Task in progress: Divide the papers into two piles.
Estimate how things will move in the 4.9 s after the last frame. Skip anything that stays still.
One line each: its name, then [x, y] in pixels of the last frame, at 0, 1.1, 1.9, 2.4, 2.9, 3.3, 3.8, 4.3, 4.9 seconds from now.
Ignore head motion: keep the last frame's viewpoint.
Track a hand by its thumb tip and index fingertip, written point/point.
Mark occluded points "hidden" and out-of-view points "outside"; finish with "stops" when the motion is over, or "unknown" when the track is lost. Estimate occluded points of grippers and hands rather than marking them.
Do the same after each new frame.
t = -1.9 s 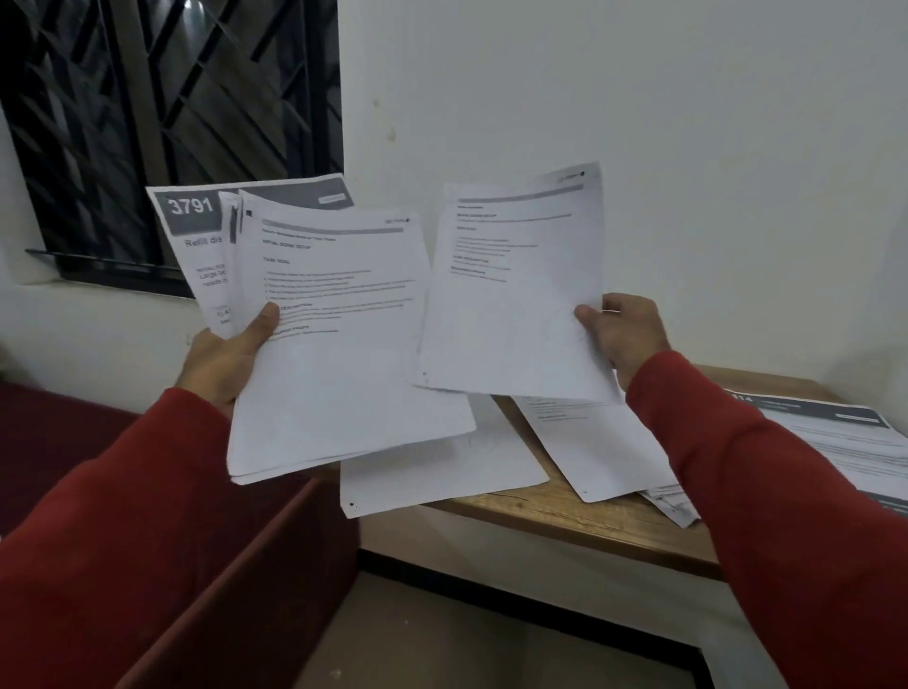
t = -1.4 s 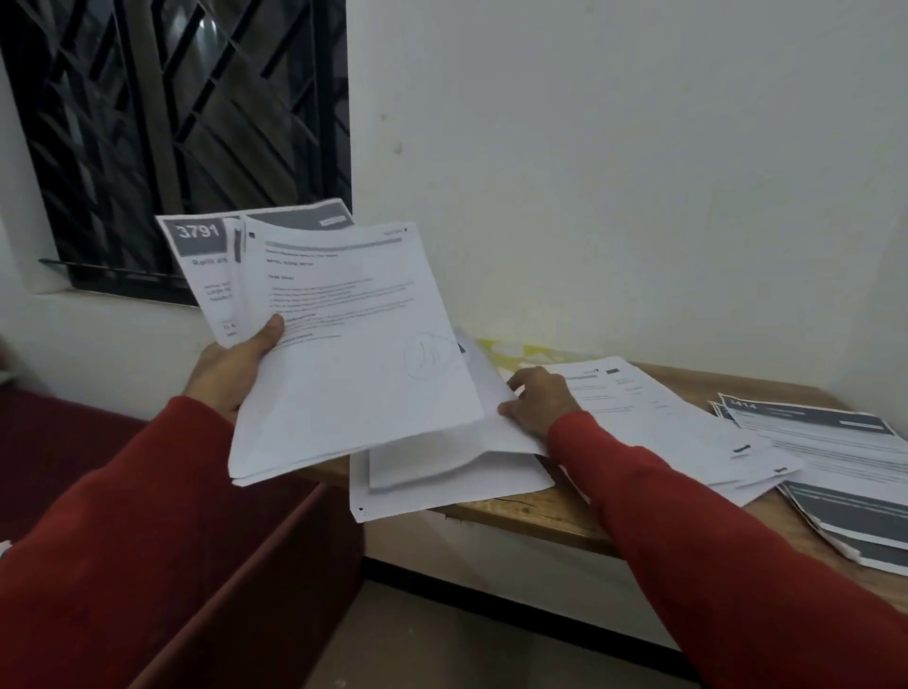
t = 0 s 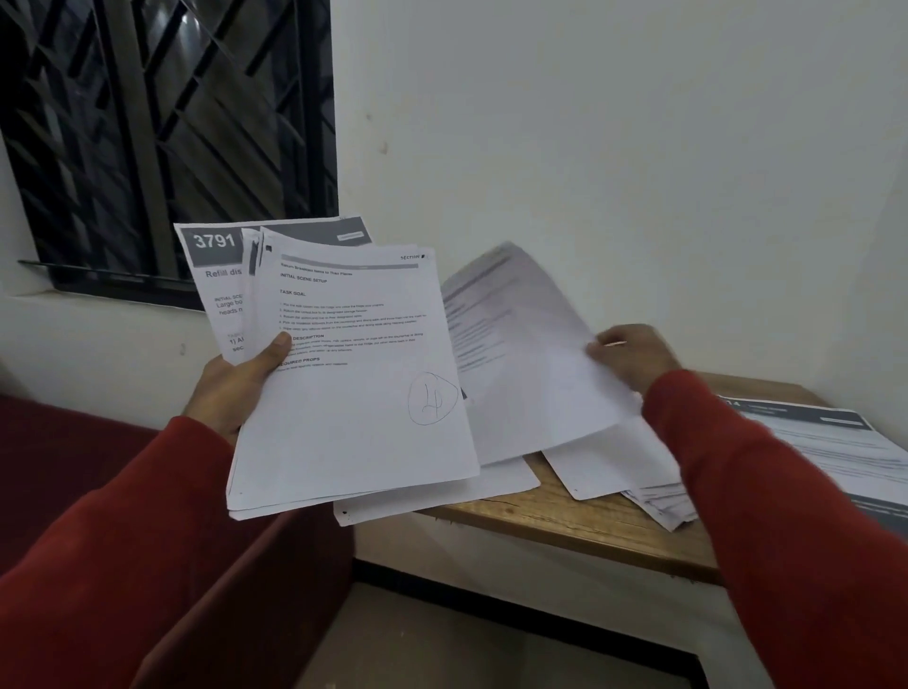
stack of grey-banded task sheets: [338, 365] [387, 385] [365, 367] [339, 390] [376, 401] [374, 398] [348, 374] [353, 397] [414, 375]
white printed sheet with circled mark: [355, 368] [575, 298] [578, 315] [477, 416] [503, 436] [503, 436] [503, 436] hidden hidden
white printed sheet: [603, 448] [603, 448] [603, 448] [603, 448] [595, 423] [614, 419] [607, 289] [498, 439] [507, 444]
left hand: [289, 336]/[292, 335] [333, 363]/[339, 356] [306, 344]/[315, 335] [283, 361]/[286, 359] [325, 369]/[329, 369] [323, 364]/[327, 362] [294, 350]/[298, 350] [297, 367]/[298, 369] [355, 359]/[342, 297]
right hand: [593, 355]/[596, 355] [627, 314]/[627, 312] [623, 326]/[625, 337] [488, 397]/[499, 382] [602, 420]/[644, 405] [657, 415]/[672, 402] [678, 269]/[672, 270] [500, 378]/[515, 372] [466, 373]/[468, 346]

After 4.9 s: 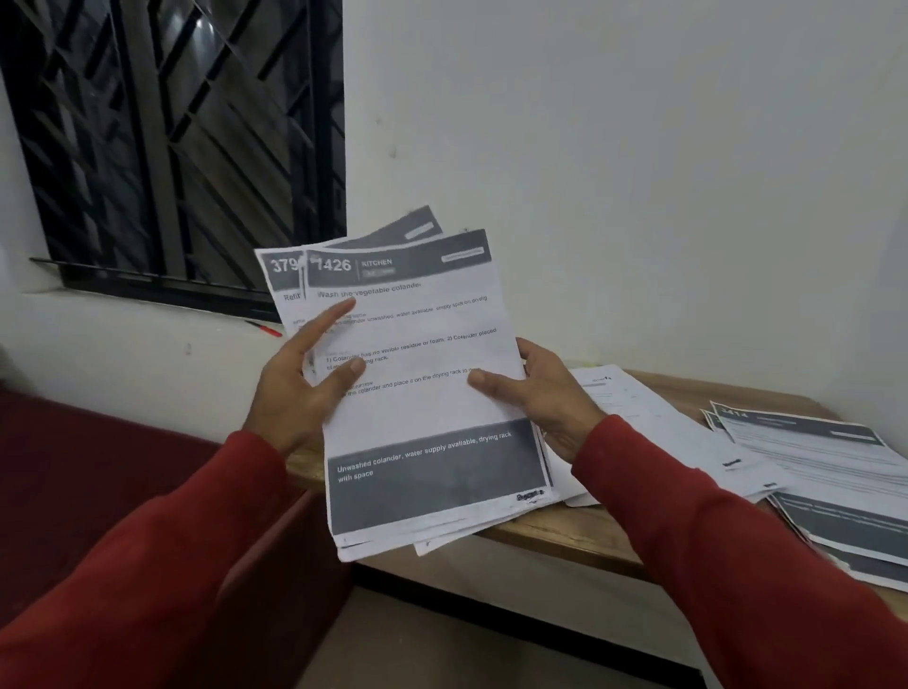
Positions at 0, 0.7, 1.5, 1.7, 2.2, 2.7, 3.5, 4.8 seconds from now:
stack of grey-banded task sheets: [418, 381] [384, 392] [370, 387] [339, 379] [320, 394] [341, 408] [425, 429] [619, 345]
white printed sheet with circled mark: [631, 419] [607, 431] [636, 371] [615, 339] [498, 428] [461, 425] stops
left hand: [360, 364]/[347, 301] [338, 359]/[343, 324] [326, 359]/[326, 323] [297, 357]/[290, 317] [285, 370]/[277, 332] [309, 373]/[307, 338] [404, 382]/[409, 352] [562, 360]/[570, 353]
right hand: [471, 380]/[473, 353] [621, 431]/[658, 415] [700, 355]/[707, 355] [678, 332]/[682, 330] [530, 401]/[535, 395] [727, 390]/[709, 379] [748, 418]/[724, 407] [690, 346]/[673, 346]

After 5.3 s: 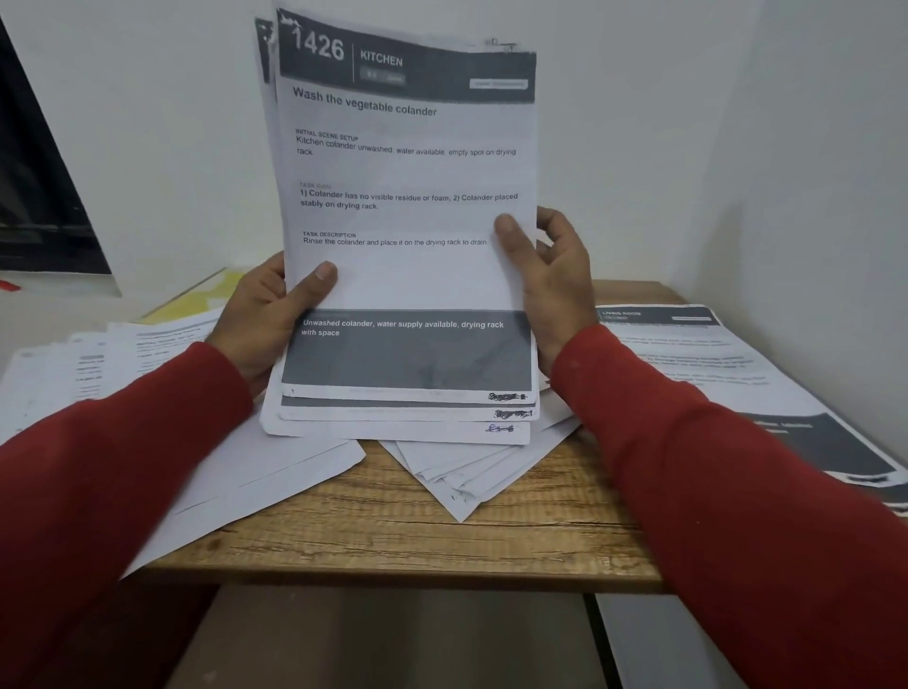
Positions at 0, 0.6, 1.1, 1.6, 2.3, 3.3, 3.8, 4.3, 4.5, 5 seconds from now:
stack of grey-banded task sheets: [406, 232] [404, 250] [403, 264] [407, 276] [395, 273] [363, 260] [392, 236] [396, 226] [397, 229] [365, 231]
grey-banded papers numbered 3414: [724, 391] [724, 391] [714, 404] [727, 426] [528, 120] [268, 119] [625, 196] [674, 449] stops
grey-banded sheet numbered 2946: hidden hidden hidden hidden hidden hidden [415, 236] [410, 232] [409, 230] [579, 197]
left hand: [331, 269]/[343, 254] [339, 271]/[352, 267] [335, 280]/[345, 280] [342, 289]/[351, 291] [337, 280]/[345, 275] [322, 259]/[341, 261] [322, 256]/[332, 254] [318, 255]/[332, 252] stops
right hand: [499, 225]/[508, 229] [711, 302]/[745, 299] [751, 388]/[805, 369] [769, 415]/[823, 382] [641, 229]/[642, 217] [525, 257]/[525, 257] [750, 276]/[793, 221] [693, 298]/[721, 271] [532, 255]/[546, 257] [668, 230]/[677, 211]

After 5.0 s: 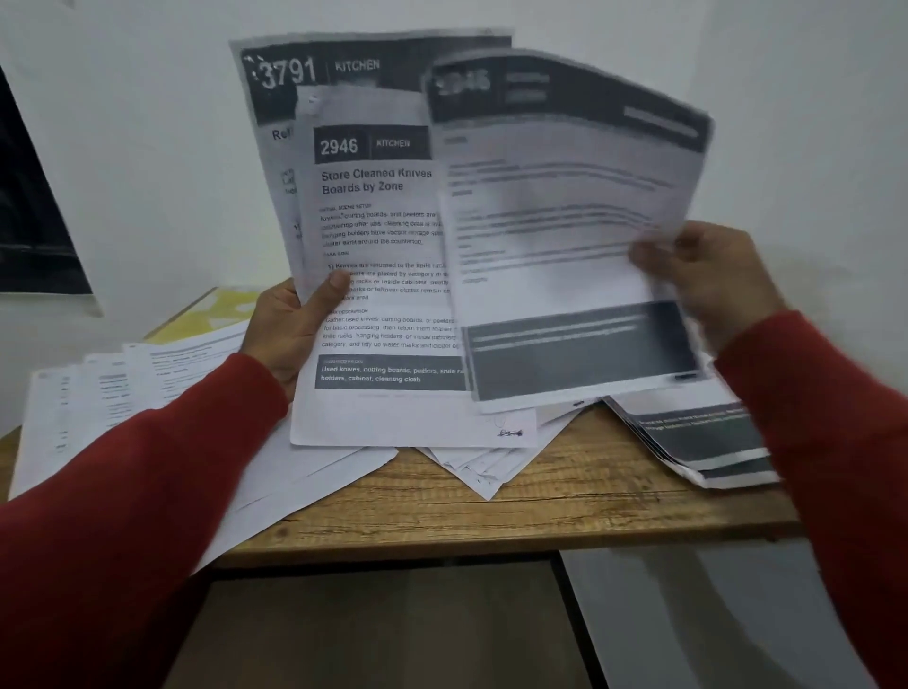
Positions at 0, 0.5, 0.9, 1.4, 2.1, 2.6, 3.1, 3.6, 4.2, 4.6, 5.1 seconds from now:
stack of grey-banded task sheets: [390, 259] [410, 268] [411, 269] [415, 288] [396, 289] [370, 266] [385, 282] [379, 291] [376, 287] [373, 289] [381, 292]
grey-banded papers numbered 3414: [688, 419] [681, 409] [679, 406] [678, 403] [670, 169] [701, 281] [696, 367] [618, 341] [750, 145] [699, 273] [655, 363]
grey-banded sheet numbered 2946: [567, 232] [668, 398] [668, 398] [656, 389] [672, 124] [449, 310] [466, 329] [424, 328] [423, 327] [423, 327] [430, 330]
left hand: [348, 278]/[359, 277] [356, 284]/[365, 283] [351, 280]/[361, 280] [352, 287]/[360, 286] [338, 287]/[331, 276] [363, 296]/[343, 276] [352, 277]/[347, 269] [359, 302]/[340, 274] [355, 300]/[336, 271] [351, 298]/[334, 270] [357, 305]/[339, 276]
right hand: [638, 259]/[643, 244] [669, 350]/[690, 302] [519, 309]/[531, 320] [667, 380]/[707, 365] [678, 209]/[679, 221] [529, 275]/[543, 268] [541, 299]/[552, 299] [602, 356]/[631, 335] [804, 141]/[850, 89] [717, 239]/[722, 217] [634, 341]/[629, 304]

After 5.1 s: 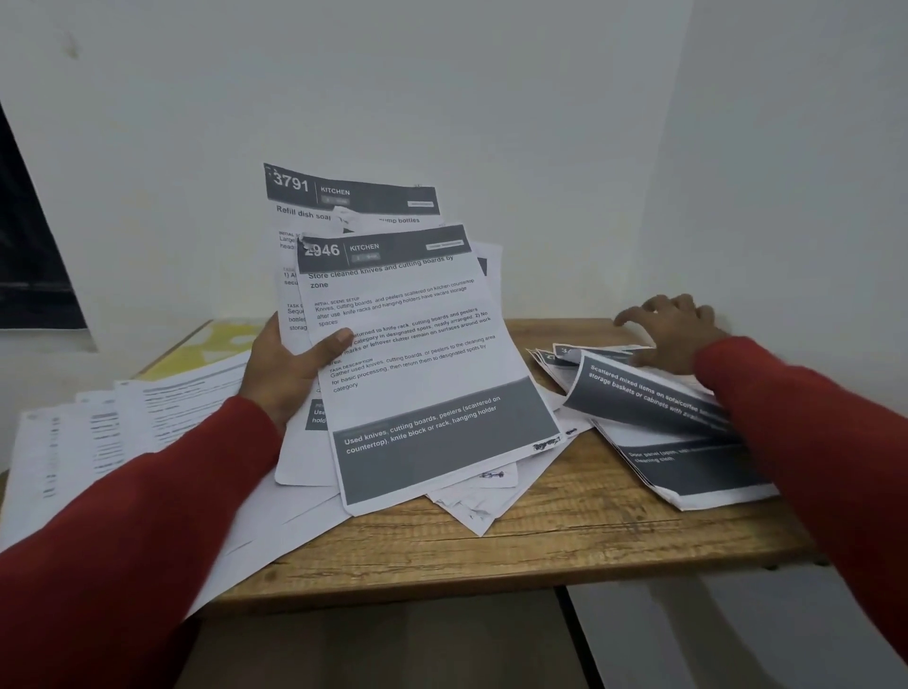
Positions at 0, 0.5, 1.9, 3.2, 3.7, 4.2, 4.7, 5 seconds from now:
stack of grey-banded task sheets: [372, 324] [365, 325] [364, 286] [424, 308] [442, 331] [428, 341] [427, 364] [444, 350]
grey-banded papers numbered 3414: [645, 386] [637, 402] [695, 401] [695, 401] [695, 401] [695, 401] hidden hidden
grey-banded sheet numbered 2946: [420, 362] [413, 358] [418, 319] [453, 281] [453, 300] [664, 325] [656, 401] [692, 404]
left hand: [348, 338]/[330, 310] [342, 335]/[323, 309] [345, 319]/[332, 307] [366, 344]/[378, 320] [366, 329]/[381, 324] [358, 335]/[369, 328] [365, 354]/[373, 337] [383, 334]/[393, 317]
right hand: [624, 364]/[618, 327] [592, 390]/[594, 384] [503, 310]/[510, 309] [528, 314]/[533, 304] [533, 318]/[538, 305] [731, 317]/[730, 297] [622, 413]/[644, 370] [644, 435]/[647, 430]

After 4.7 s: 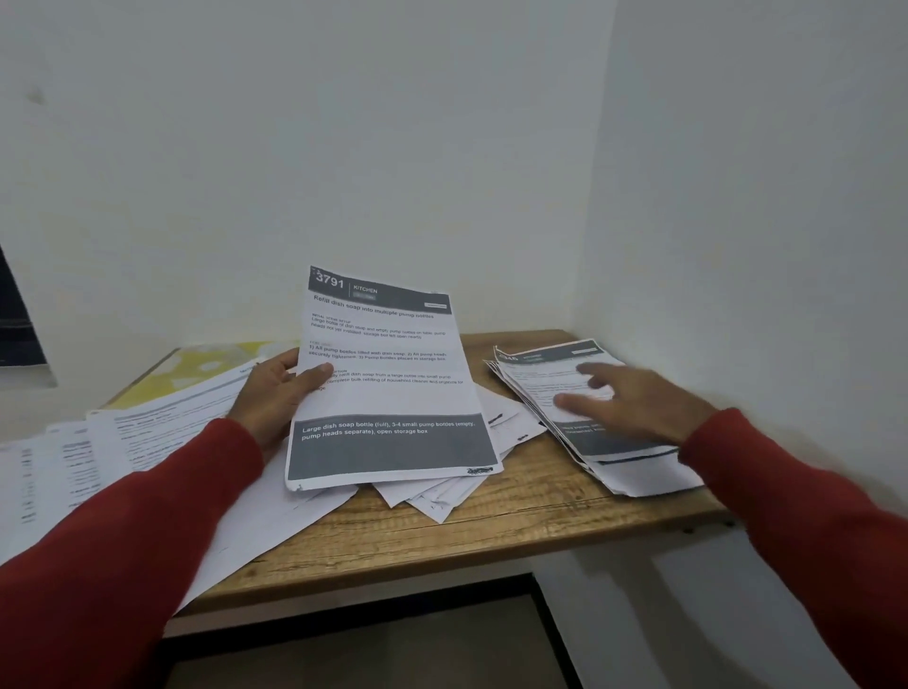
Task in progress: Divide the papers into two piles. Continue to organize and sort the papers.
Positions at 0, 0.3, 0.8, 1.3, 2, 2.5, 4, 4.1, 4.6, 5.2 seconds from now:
stack of grey-banded task sheets: [389, 378] [403, 364] [562, 407] hidden hidden hidden hidden hidden hidden hidden
white printed sheet with circled mark: [210, 455] [210, 455] [210, 455] [210, 455] [208, 464] [164, 482] [396, 297] [390, 267] [397, 317] [502, 243]
grey-banded sheet numbered 2946: [589, 398] [615, 398] [610, 368] [622, 399] stops
pile of white printed sheets: [167, 487] [167, 487] [167, 487] [167, 487] [174, 499] [161, 503] [393, 303] [387, 271] [393, 323] [375, 323]
left hand: [330, 372]/[338, 356] [347, 352]/[355, 337] [525, 384]/[522, 390] [447, 366]/[445, 381] [218, 457]/[200, 426] [50, 474]/outside [341, 315]/[339, 308] [336, 288]/[336, 284] [335, 324]/[345, 330] [326, 323]/[332, 323]
right hand: [560, 409]/[580, 372] [578, 427]/[583, 423] [648, 379]/[636, 357] [507, 468]/[525, 417] [491, 442]/[494, 398] [182, 550]/[196, 506] [460, 304]/[465, 286] [456, 275]/[465, 264] [457, 326]/[463, 319] [511, 289]/[510, 285]

